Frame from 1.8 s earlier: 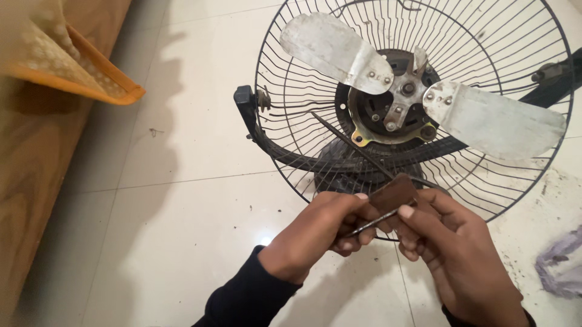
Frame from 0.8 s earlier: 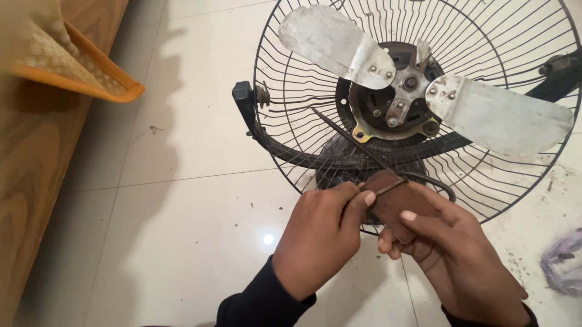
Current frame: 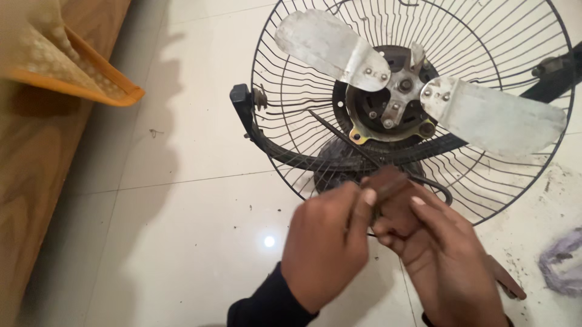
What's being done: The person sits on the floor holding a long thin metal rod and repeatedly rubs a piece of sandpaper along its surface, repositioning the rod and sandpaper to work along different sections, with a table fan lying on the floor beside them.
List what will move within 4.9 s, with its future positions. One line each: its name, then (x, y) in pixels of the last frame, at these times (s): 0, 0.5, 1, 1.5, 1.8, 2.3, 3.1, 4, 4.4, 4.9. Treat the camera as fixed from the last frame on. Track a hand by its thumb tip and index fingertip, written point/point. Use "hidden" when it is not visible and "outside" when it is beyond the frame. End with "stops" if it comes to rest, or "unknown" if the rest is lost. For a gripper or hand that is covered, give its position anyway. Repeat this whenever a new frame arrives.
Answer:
brown sandpaper piece: (394, 198) (386, 191) (399, 197) (383, 193) (378, 192) (392, 186) (431, 183) (368, 173) (363, 175) (365, 164)
long thin metal rod (nail): (375, 198) (376, 191) (389, 200) (372, 197) (367, 182) (384, 196) (368, 180) hidden hidden hidden
left hand: (369, 192)/(356, 213) (370, 193)/(356, 219) (375, 198)/(374, 230) (369, 188)/(363, 213) (364, 187)/(347, 209) (377, 204)/(367, 217) (359, 184)/(339, 220) (365, 208)/(362, 221) (362, 198)/(353, 221) (349, 188)/(343, 213)
right hand: (420, 194)/(388, 177) (436, 199)/(387, 179) (439, 203)/(386, 169) (412, 207)/(381, 184) (428, 197)/(378, 185) (422, 197)/(389, 174) (451, 195)/(433, 162) (376, 217)/(372, 170) (383, 222)/(369, 171) (371, 220)/(360, 177)

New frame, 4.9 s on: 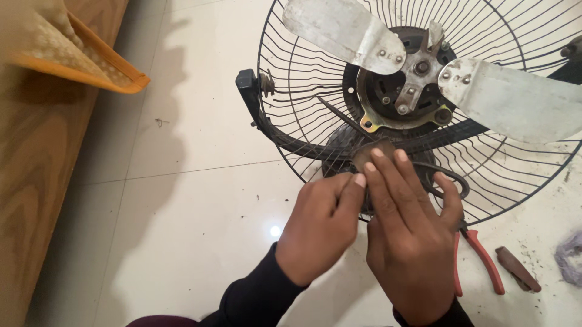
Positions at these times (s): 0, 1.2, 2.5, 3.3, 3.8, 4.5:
brown sandpaper piece: (375, 153) hidden (411, 165) (417, 149) (411, 188) (402, 159)
long thin metal rod (nail): hidden hidden (410, 176) (420, 171) (411, 194) (404, 190)
left hand: (358, 178)/(352, 203) (374, 185)/(357, 199) (386, 193)/(366, 199) (420, 149)/(415, 148) (395, 183)/(405, 179) (383, 169)/(399, 164)
right hand: (380, 210)/(370, 167) (407, 212)/(390, 186) (438, 171)/(423, 162) (439, 154)/(427, 143) (427, 193)/(428, 172) (412, 196)/(417, 206)

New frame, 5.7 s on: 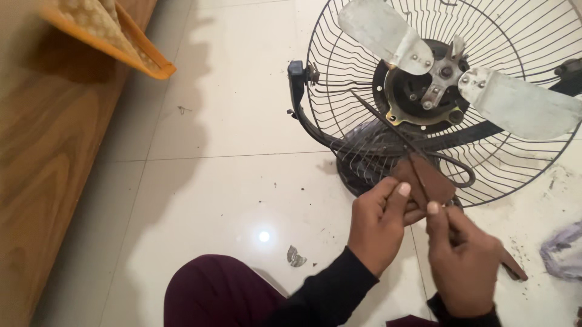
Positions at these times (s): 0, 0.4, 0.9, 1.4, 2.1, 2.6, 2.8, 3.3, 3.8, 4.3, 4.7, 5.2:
brown sandpaper piece: (424, 180) (415, 180) (415, 182) (407, 182) (403, 181) (410, 197) (412, 188) (417, 199) (402, 180) (409, 196) (409, 213) (415, 205)
long thin metal rod (nail): (427, 200) (418, 209) (420, 213) (414, 219) (416, 211) (413, 218) (417, 216) (416, 217) (419, 218) (448, 228) (448, 219) hidden
left hand: (401, 180)/(412, 190) (398, 180)/(402, 197) (403, 185)/(413, 195) (395, 187)/(403, 199) (385, 186)/(395, 195) (402, 205)/(411, 196) (395, 194)/(409, 192) (397, 195)/(413, 183) (391, 186)/(394, 191) (403, 204)/(405, 195) (404, 214)/(399, 223) (405, 209)/(399, 220)
right hand: (429, 212)/(430, 231) (423, 218)/(425, 237) (424, 224)/(420, 242) (417, 226)/(417, 245) (419, 227)/(419, 252) (415, 228)/(413, 255) (421, 226)/(416, 249) (421, 230)/(410, 246) (425, 230)/(417, 255) (465, 239)/(465, 260) (490, 214)/(456, 232) (484, 208)/(444, 247)

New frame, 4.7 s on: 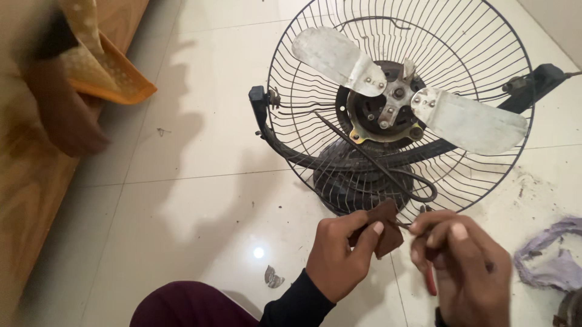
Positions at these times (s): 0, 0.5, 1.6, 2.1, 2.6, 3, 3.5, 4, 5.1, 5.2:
brown sandpaper piece: (386, 227) (390, 219) (394, 214) (394, 210) (388, 206) (383, 202) (389, 208) (386, 205) (374, 202) (375, 205)
long thin metal rod (nail): (423, 232) hidden hidden hidden (437, 263) (408, 273) (434, 266) (428, 270) (418, 266) (431, 251)
left hand: (380, 228)/(376, 237) (380, 223)/(376, 234) (387, 221)/(378, 233) (387, 218)/(378, 229) (382, 218)/(376, 231) (378, 217)/(370, 230) (384, 220)/(374, 233) (380, 218)/(371, 234) (373, 210)/(367, 231) (373, 212)/(366, 232)
right hand: (461, 225)/(432, 244) (455, 219)/(421, 260) (445, 222)/(419, 260) (441, 224)/(402, 245) (425, 211)/(405, 253) (388, 217)/(386, 238) (420, 212)/(402, 247) (419, 221)/(404, 255) (406, 210)/(392, 247) (420, 207)/(392, 244)

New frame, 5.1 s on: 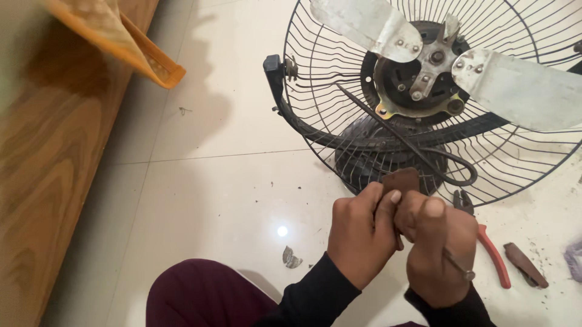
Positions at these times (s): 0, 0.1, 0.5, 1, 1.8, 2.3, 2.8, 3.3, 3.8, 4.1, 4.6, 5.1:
brown sandpaper piece: (401, 185) (402, 188) (402, 189) (403, 198) (408, 193) (396, 185) (401, 183) (404, 181) (405, 180) (402, 181) (417, 186) (413, 177)
long thin metal rod (nail): (447, 256) (465, 241) (457, 247) (464, 233) (472, 230) (464, 195) (473, 204) (475, 209) (471, 226) (462, 212) (479, 195) (467, 223)
left hand: (399, 193)/(392, 216) (399, 196)/(390, 217) (397, 195)/(388, 215) (399, 198)/(390, 217) (404, 196)/(391, 212) (391, 183)/(381, 202) (399, 187)/(397, 196) (399, 186)/(397, 201) (396, 185)/(386, 201) (395, 184)/(386, 198) (406, 182)/(396, 193) (405, 179)/(400, 188)
right hand: (437, 194)/(418, 233) (454, 192)/(419, 230) (451, 193)/(416, 230) (453, 184)/(427, 230) (477, 178)/(442, 225) (497, 155)/(441, 179) (443, 194)/(435, 199) (438, 201)/(434, 185) (431, 206)/(430, 194) (426, 197)/(425, 187) (443, 174)/(440, 171) (432, 201)/(436, 191)

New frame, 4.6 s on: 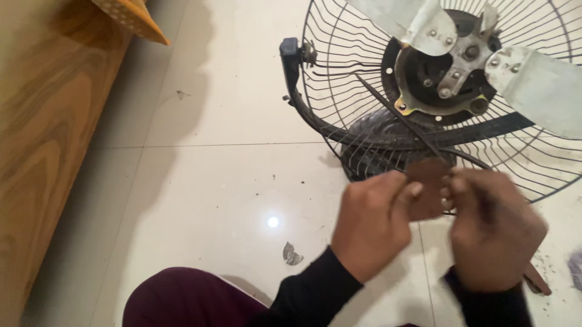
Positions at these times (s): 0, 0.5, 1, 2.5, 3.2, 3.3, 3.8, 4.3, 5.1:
brown sandpaper piece: (427, 188) (424, 179) (421, 174) (420, 182) (439, 191) (437, 184) (457, 193) (425, 179) (404, 177)
long thin metal rod (nail): (489, 200) (476, 228) (478, 224) (480, 232) (521, 208) (538, 208) (543, 211) (487, 243) (478, 236)
left hand: (416, 183)/(404, 194) (415, 180)/(409, 189) (413, 178)/(404, 189) (410, 183)/(399, 197) (422, 188)/(409, 199) (420, 188)/(408, 201) (435, 188)/(420, 199) (416, 187)/(406, 212) (409, 178)/(394, 204)
right hand: (453, 176)/(450, 173) (441, 204)/(446, 193) (438, 206)/(439, 195) (440, 207)/(444, 199) (484, 177)/(482, 177) (505, 173)/(506, 167) (510, 188)/(505, 192) (450, 217)/(453, 209) (438, 180)/(435, 182)

